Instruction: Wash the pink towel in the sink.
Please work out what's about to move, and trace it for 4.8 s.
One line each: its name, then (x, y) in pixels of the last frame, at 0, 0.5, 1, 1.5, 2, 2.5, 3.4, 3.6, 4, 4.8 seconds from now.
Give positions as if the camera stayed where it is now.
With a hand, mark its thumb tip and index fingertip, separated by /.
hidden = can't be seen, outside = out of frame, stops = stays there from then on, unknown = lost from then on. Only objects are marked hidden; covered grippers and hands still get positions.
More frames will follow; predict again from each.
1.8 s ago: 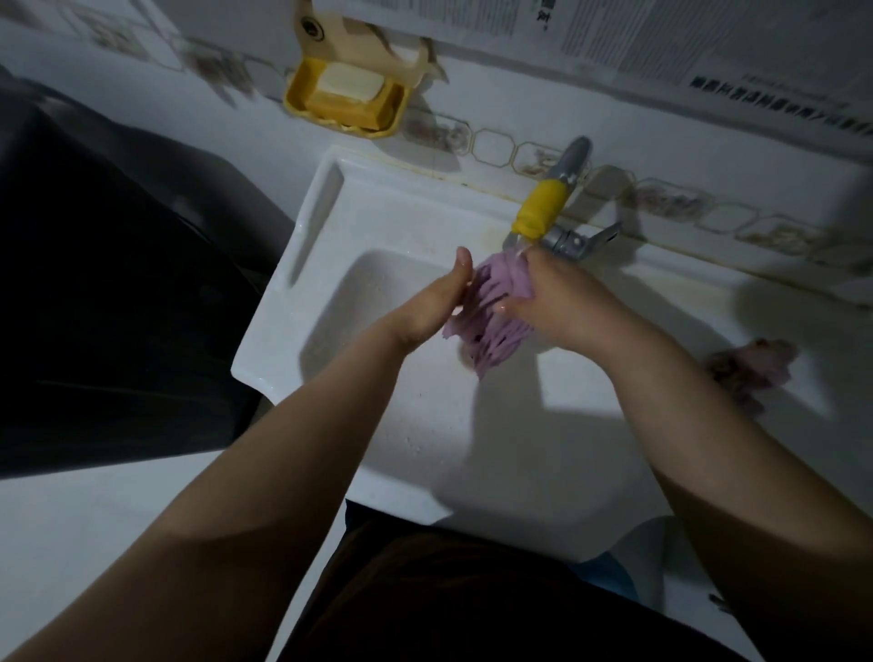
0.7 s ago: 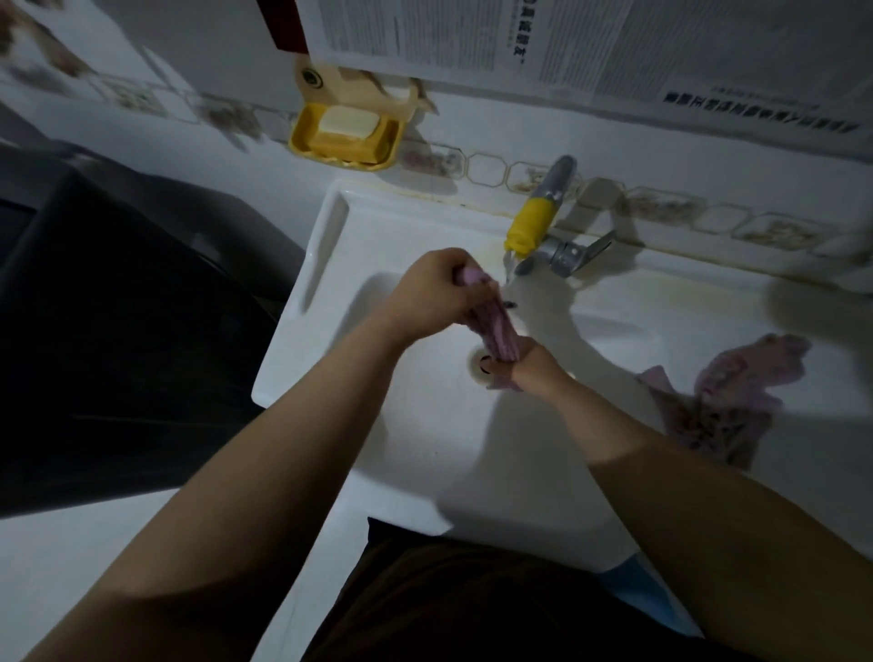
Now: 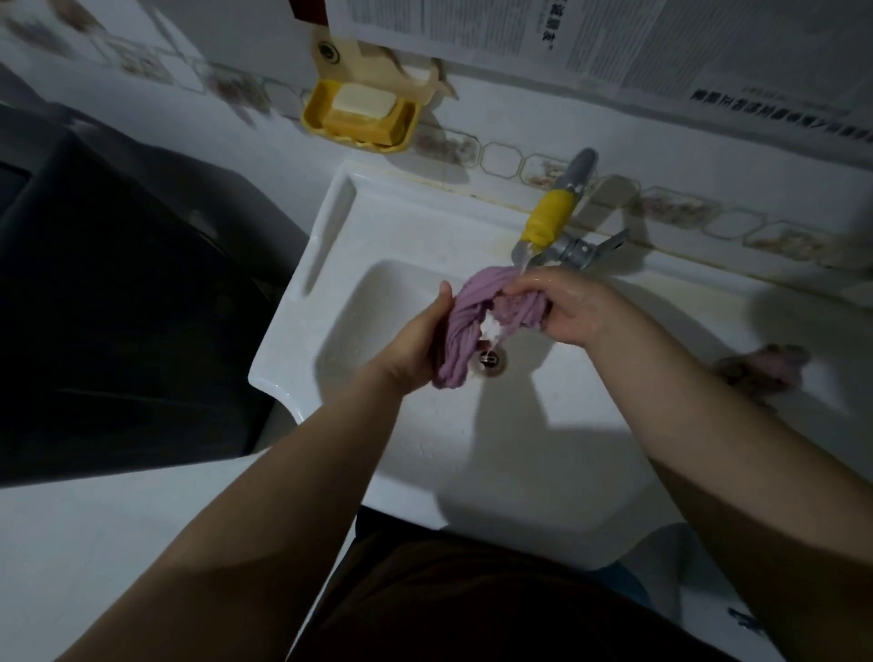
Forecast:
clean pink towel: (483, 308) (499, 317) (496, 301) (496, 293) (513, 271) (523, 280) (513, 279) (542, 276) (533, 275) (542, 293)
left hand: (446, 289)/(485, 309) (510, 275)/(545, 278) (511, 308)/(498, 333) (454, 302)/(447, 306) (491, 274)/(512, 301) (504, 270)/(516, 312) (466, 278)/(504, 294) (503, 279)/(534, 286) (505, 272)/(524, 275) (531, 291)/(530, 316)
right hand: (502, 296)/(497, 285) (498, 234)/(490, 259) (511, 253)/(511, 267) (527, 284)/(521, 286) (487, 249)/(491, 265) (536, 233)/(529, 247) (539, 227)/(530, 225) (583, 217)/(570, 217) (535, 260)/(541, 232) (551, 238)/(525, 273)

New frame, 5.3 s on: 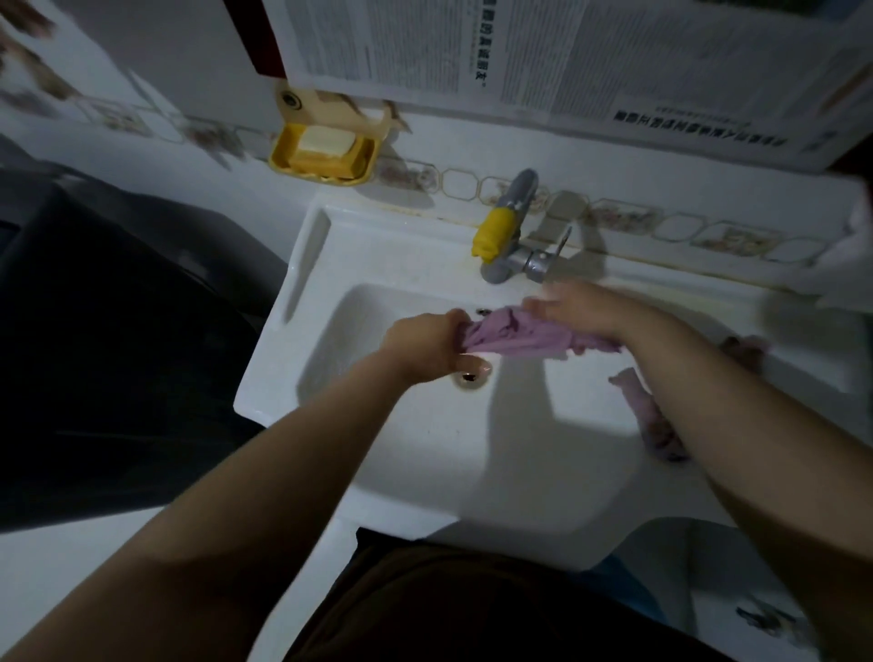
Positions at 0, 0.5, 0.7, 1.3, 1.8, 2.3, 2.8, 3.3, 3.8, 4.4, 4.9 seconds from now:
clean pink towel: (525, 336) (483, 369) (440, 369) (435, 380) (433, 387) (408, 411) (444, 359) (434, 370) (410, 323) (410, 341) (395, 331)
left hand: (491, 360)/(467, 323) (448, 393)/(416, 419) (414, 328)/(474, 374) (414, 426)/(414, 404) (423, 344)/(445, 329) (451, 430)/(430, 437) (435, 346)/(441, 309) (439, 315)/(441, 310) (421, 374)/(391, 372) (398, 371)/(404, 338) (405, 335)/(435, 301)
right hand: (512, 301)/(527, 312) (499, 339)/(534, 360) (428, 356)/(443, 364) (453, 383)/(430, 328) (406, 395)/(430, 398) (439, 387)/(427, 324) (432, 380)/(451, 385) (400, 364)/(436, 368) (419, 362)/(405, 300) (431, 353)/(428, 326) (372, 349)/(380, 351)

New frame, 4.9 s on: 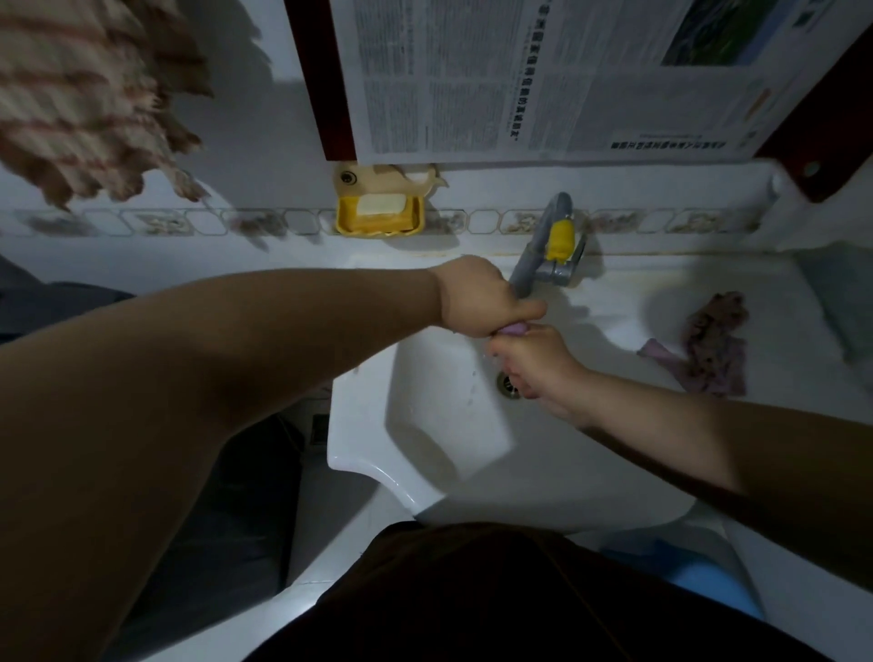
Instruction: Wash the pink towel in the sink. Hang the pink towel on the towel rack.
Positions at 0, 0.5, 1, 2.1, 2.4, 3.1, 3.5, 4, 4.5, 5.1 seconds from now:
clean pink towel: (513, 329) (516, 322) (483, 333) (384, 329) (272, 286) (17, 227) outside (2, 152) outside outside
left hand: (532, 325)/(531, 301) (523, 304)/(527, 288) (507, 371)/(487, 320) (278, 243)/(284, 288) (81, 240)/(100, 252) outside outside outside outside outside
right hand: (492, 351)/(511, 345) (483, 345)/(499, 340) (513, 329)/(505, 314) (359, 270)/(327, 248) (253, 308)/(235, 314) outside outside outside outside outside

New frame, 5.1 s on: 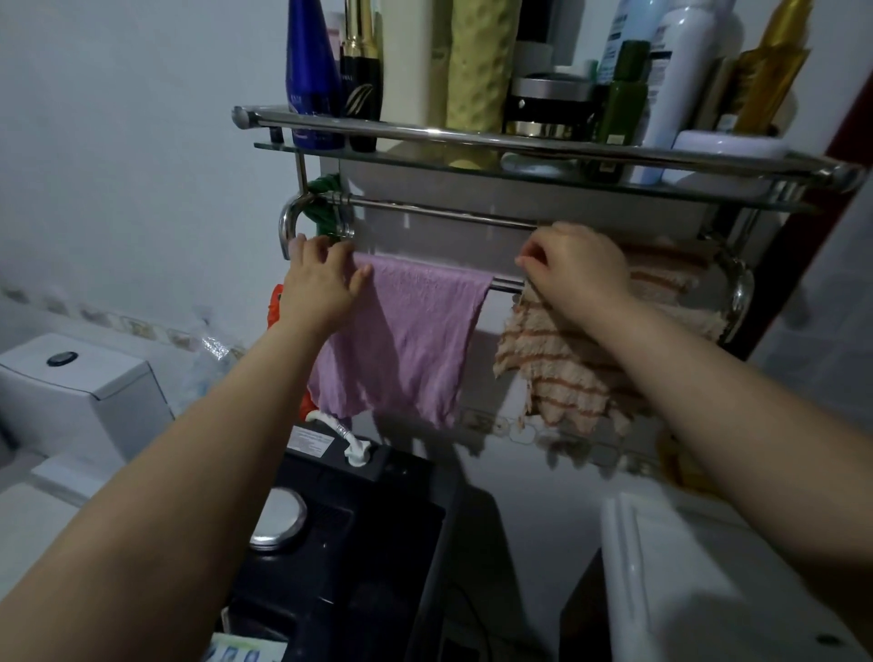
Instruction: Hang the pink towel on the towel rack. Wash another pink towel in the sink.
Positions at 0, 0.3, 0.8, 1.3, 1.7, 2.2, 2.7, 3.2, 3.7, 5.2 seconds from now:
clean pink towel: (402, 338) (412, 333) (414, 342) (420, 340) (382, 343) (382, 343) hidden hidden hidden hidden
left hand: (366, 266)/(346, 245) (391, 281)/(350, 241) (382, 266)/(359, 246) (395, 260)/(369, 236) (643, 375)/(644, 375) outside outside outside outside outside
right hand: (519, 251)/(525, 249) (490, 268)/(498, 254) (485, 274)/(489, 260) (497, 291)/(482, 260) (675, 375)/(654, 363) outside outside outside outside outside/(869, 578)

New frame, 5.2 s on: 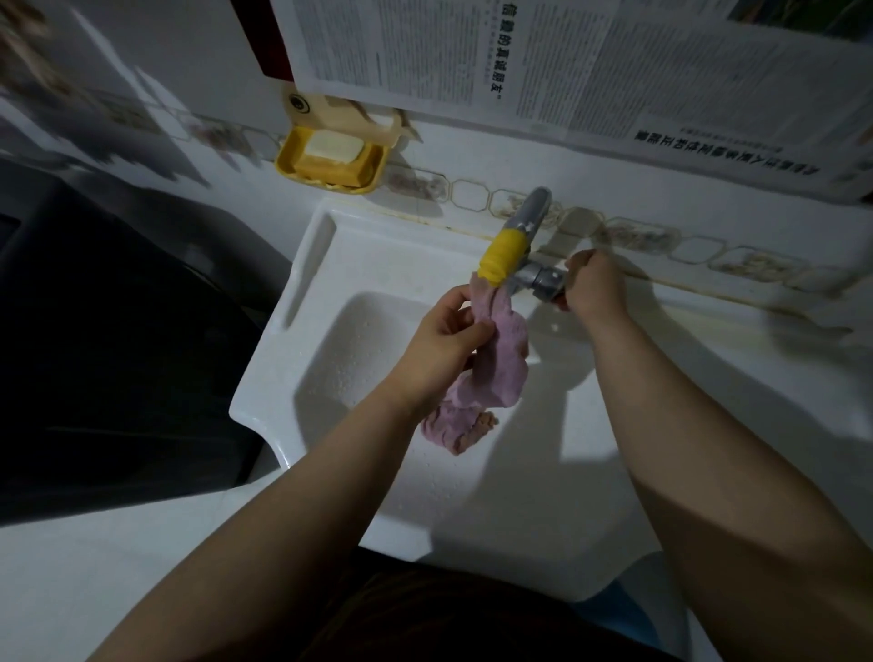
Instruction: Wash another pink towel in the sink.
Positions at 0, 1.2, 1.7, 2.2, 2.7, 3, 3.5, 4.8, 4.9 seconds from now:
stained pink towel: (484, 369) (468, 368) (481, 358) (475, 403) (467, 400) (473, 378) (478, 366) (475, 366) (471, 370)
left hand: (488, 325)/(498, 300) (443, 301)/(441, 319) (453, 299)/(458, 319) (468, 285)/(491, 314) (474, 290)/(477, 320) (487, 270)/(489, 310) (497, 305)/(481, 336) (480, 293)/(494, 310) (488, 304)/(491, 321)
right hand: (573, 262)/(564, 272) (500, 278)/(495, 303) (527, 257)/(526, 284) (482, 279)/(486, 308) (477, 274)/(473, 302) (482, 282)/(480, 302) (504, 268)/(490, 282) (505, 267)/(494, 275) (488, 300)/(487, 320)

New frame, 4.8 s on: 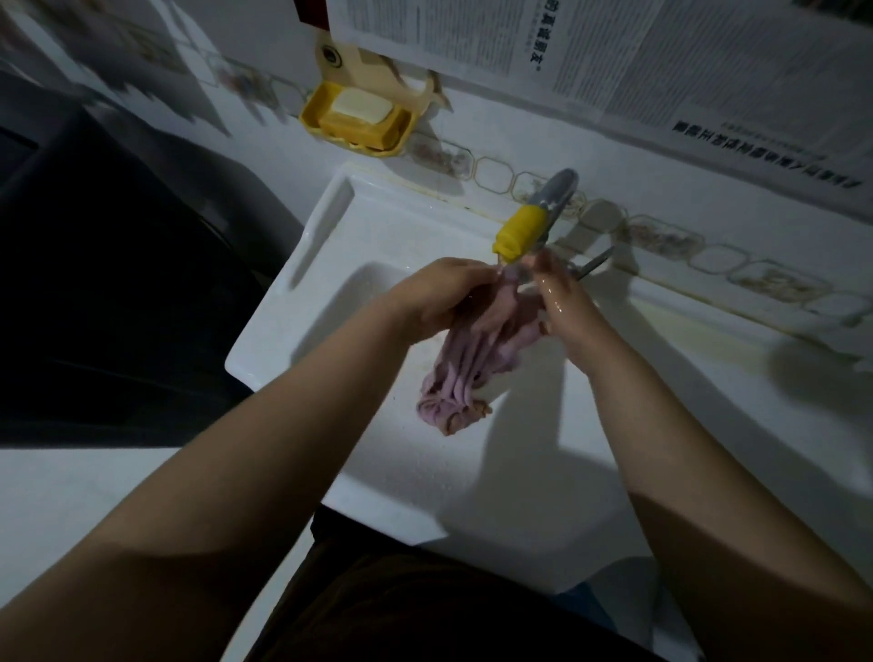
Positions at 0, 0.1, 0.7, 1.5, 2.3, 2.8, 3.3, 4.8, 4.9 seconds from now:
stained pink towel: (477, 348) (473, 352) (474, 336) (475, 352) (479, 320) (471, 359) (477, 340) (471, 366) (469, 370)
left hand: (492, 273)/(504, 293) (498, 285)/(500, 304) (449, 257)/(470, 292) (478, 265)/(485, 282) (441, 262)/(465, 285) (478, 273)/(496, 301) (465, 283)/(470, 312) (487, 268)/(498, 284) (471, 267)/(483, 280)
right hand: (521, 248)/(509, 258) (500, 281)/(495, 302) (499, 248)/(486, 278) (482, 241)/(480, 279) (522, 235)/(516, 258) (484, 254)/(478, 290) (507, 260)/(507, 263) (502, 235)/(493, 265) (487, 243)/(478, 273)

